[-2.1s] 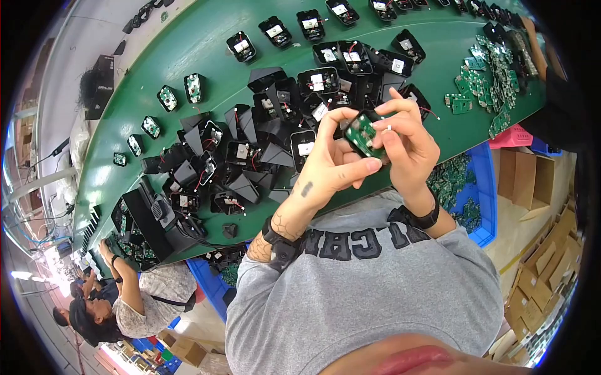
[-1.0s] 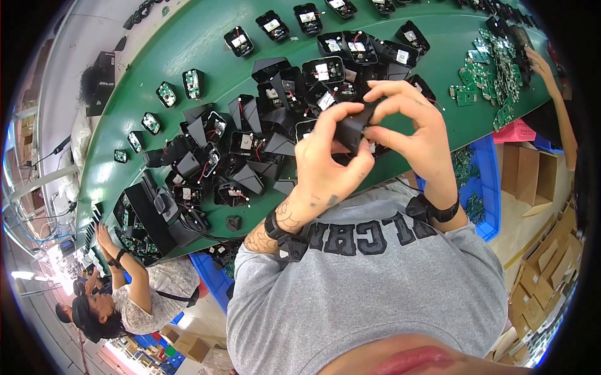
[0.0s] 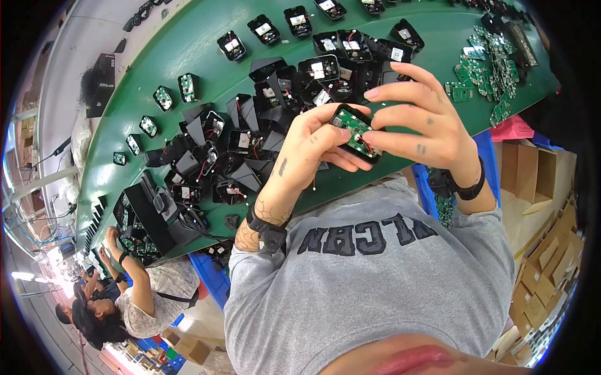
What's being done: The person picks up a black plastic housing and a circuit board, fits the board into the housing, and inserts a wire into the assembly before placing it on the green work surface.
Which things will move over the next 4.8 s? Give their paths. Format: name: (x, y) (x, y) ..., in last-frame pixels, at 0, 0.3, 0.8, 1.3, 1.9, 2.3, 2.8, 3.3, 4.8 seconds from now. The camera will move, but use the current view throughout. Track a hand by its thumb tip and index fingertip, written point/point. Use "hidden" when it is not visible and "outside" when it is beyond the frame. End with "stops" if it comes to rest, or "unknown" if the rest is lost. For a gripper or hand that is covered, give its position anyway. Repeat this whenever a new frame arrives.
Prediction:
black housing with circuit board: (356, 133) (354, 132) (340, 115) (352, 118) (202, 65) (202, 73) (196, 76) (187, 83) (187, 83)
black plastic housing: (231, 46) (231, 46) (231, 46) (231, 46) (231, 46) (231, 46) (198, 60) (327, 151) (345, 136)
green circuit board: (461, 93) (461, 93) (461, 93) (461, 93) (458, 90) (461, 112) (442, 108) (441, 112) (361, 138)
left hand: (345, 131)/(365, 113) (347, 130)/(365, 121) (356, 127)/(333, 84) (352, 121)/(359, 104) (192, 66)/(186, 52) (204, 51)/(196, 43) (189, 48)/(201, 41) (333, 161)/(334, 116) (347, 141)/(338, 107)
right hand: (390, 140)/(375, 137) (386, 153)/(377, 152) (366, 119)/(371, 109) (386, 145)/(374, 137) (458, 98)/(474, 90) (457, 113)/(471, 95) (441, 122)/(449, 108) (448, 124)/(453, 116) (374, 173)/(369, 128)

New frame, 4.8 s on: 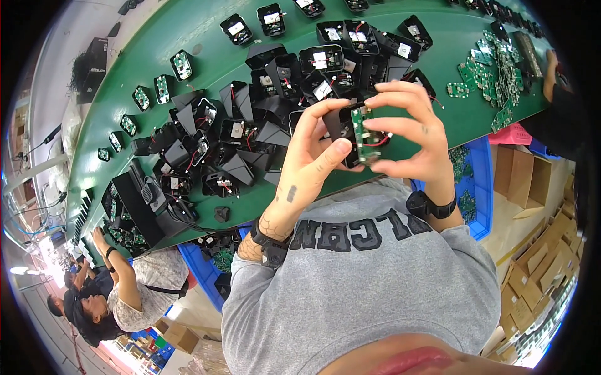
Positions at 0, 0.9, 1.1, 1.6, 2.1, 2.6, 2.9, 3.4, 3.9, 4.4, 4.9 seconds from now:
black plastic housing: (346, 131) (360, 131) (365, 133) (359, 128) (366, 127) (357, 127) (339, 116) (355, 130) (351, 122) stops
green circuit board: (363, 135) (379, 143) (367, 135) (359, 129) (367, 126) (358, 127) (338, 116) (354, 130) stops
left hand: (350, 139)/(341, 100) (358, 136)/(351, 94) (361, 140)/(351, 94) (367, 155)/(351, 92) (369, 152)/(362, 93) (357, 141)/(358, 103) (353, 140)/(327, 91) (353, 139)/(345, 105) stops
right hand: (375, 173)/(373, 126) (381, 177)/(372, 132) (373, 172)/(364, 132) (380, 164)/(357, 125) (370, 128)/(361, 98) (361, 130)/(359, 95) (371, 138)/(372, 102) (375, 131)/(370, 130) (375, 138)/(378, 136) (375, 138)/(375, 130) (372, 136)/(369, 129)

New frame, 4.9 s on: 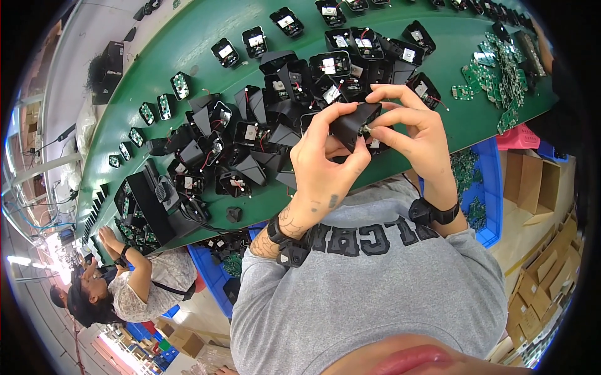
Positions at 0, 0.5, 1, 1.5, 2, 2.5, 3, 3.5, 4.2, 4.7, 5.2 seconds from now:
black plastic housing: (354, 126) (357, 124) (359, 123) (360, 121) (359, 121) (368, 135) (364, 129) (353, 112) (371, 141) (368, 131) (370, 133)
green circuit board: (364, 130) (370, 128) (366, 126) (369, 124) (367, 125) (368, 135) (364, 129) (360, 119) (372, 142) (367, 131) (368, 136)
left hand: (364, 140)/(349, 106) (364, 141)/(349, 105) (362, 137)/(350, 104) (364, 136)/(351, 103) (363, 137)/(351, 103) (355, 140)/(361, 115) (357, 136)/(350, 103) (359, 133)/(340, 98) (366, 151)/(367, 121) (357, 139)/(353, 110) (362, 148)/(359, 115)
right hand: (378, 136)/(375, 130) (375, 137)/(373, 129) (378, 134)/(374, 127) (378, 136)/(378, 130) (379, 135)/(378, 127) (393, 145)/(389, 125) (386, 134)/(391, 128) (372, 125)/(371, 117) (386, 147)/(391, 120) (379, 131)/(371, 114) (379, 139)/(373, 124)

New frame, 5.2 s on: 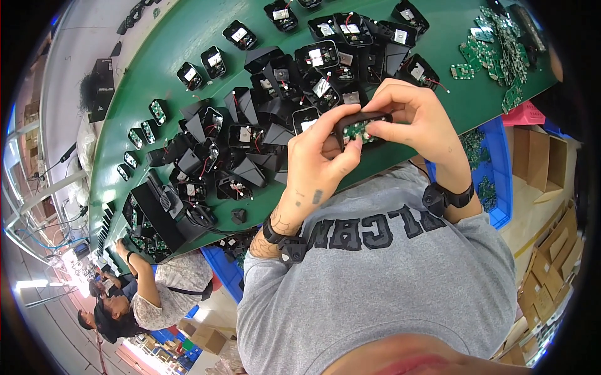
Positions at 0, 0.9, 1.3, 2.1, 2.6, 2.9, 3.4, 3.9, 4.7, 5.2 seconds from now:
black plastic housing: (362, 129) (348, 112) (342, 117) (284, 89) (169, 98) (157, 105) stops
black plastic housing: (190, 77) (190, 77) (190, 77) (190, 77) (190, 77) (150, 95) (229, 14) (327, 107) (351, 98) (352, 99)
green circuit board: (360, 132) (349, 115) (347, 120) (282, 97) (169, 98) (157, 105) stops
green circuit board: (462, 71) (462, 71) (462, 71) (462, 71) (454, 77) (453, 63) (451, 63) (457, 92) (370, 126) (399, 107)
left hand: (358, 141)/(351, 106) (346, 128)/(328, 91) (347, 130)/(331, 93) (270, 108)/(254, 86) (158, 92)/(150, 86) (191, 74)/(188, 71) (181, 103)/(204, 85) (305, 91)/(318, 70) (339, 98)/(339, 71) (340, 100)/(336, 70)
right hand: (375, 130)/(367, 114) (369, 127)/(372, 110) (369, 126)/(372, 115) (400, 109)/(395, 95) (459, 86)/(464, 76) (462, 73)/(466, 67) (447, 80)/(452, 69) (454, 119)/(467, 69) (384, 152)/(378, 104) (394, 142)/(397, 96)

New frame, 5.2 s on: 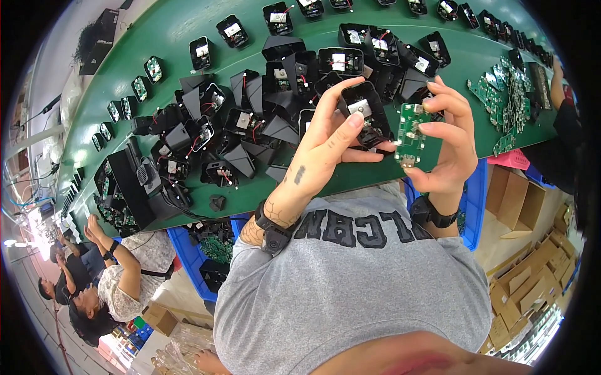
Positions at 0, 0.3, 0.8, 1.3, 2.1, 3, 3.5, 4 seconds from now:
black plastic housing: (365, 112) (363, 112) (365, 115) (371, 121) (369, 128) (351, 124) (297, 139) (227, 176)
green circuit board: (418, 137) (393, 144) (382, 137) (383, 131) (374, 136) hidden hidden hidden
left hand: (361, 113)/(360, 82) (361, 111)/(356, 79) (366, 117)/(362, 83) (365, 125)/(366, 82) (369, 136)/(363, 86) (376, 140)/(349, 85) (324, 159)/(301, 115) (255, 148)/(247, 116)
right hand: (399, 164)/(417, 125) (390, 169)/(406, 132) (388, 170)/(390, 125) (394, 155)/(386, 122) (384, 158)/(381, 125) (375, 121)/(372, 105) (356, 104)/(351, 99) (465, 93)/(443, 79)

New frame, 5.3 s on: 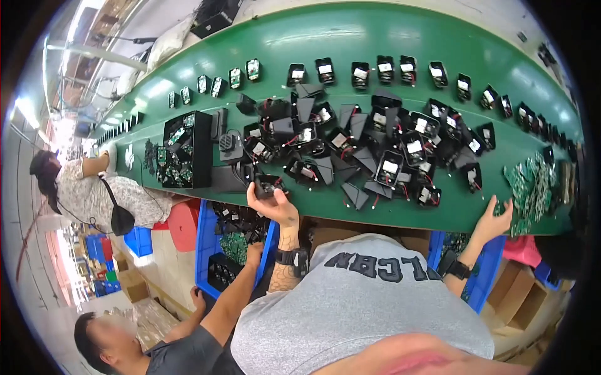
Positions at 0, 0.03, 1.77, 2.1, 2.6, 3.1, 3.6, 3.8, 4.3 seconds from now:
black plastic housing: (268, 187) (266, 187) (382, 132) (380, 139) (410, 164) (416, 168) (419, 171) (419, 169) (412, 171)
green circuit board: hidden hidden hidden (500, 183) (450, 180) (423, 172) (421, 173) (420, 170) (410, 172)
left hand: (277, 189)/(253, 181) (276, 187)/(251, 180) (389, 138)/(384, 115) (384, 142)/(383, 122) (401, 155)/(411, 143) (414, 168)/(419, 145) (422, 196)/(423, 148) (424, 191)/(421, 139) (408, 188)/(418, 146)
right hand: (496, 197)/(511, 201) (496, 198)/(511, 201) (494, 174)/(507, 188) (492, 179)/(504, 184) (443, 207)/(463, 168) (428, 198)/(429, 170) (431, 200)/(423, 179) (432, 194)/(426, 170) (417, 179)/(417, 150)

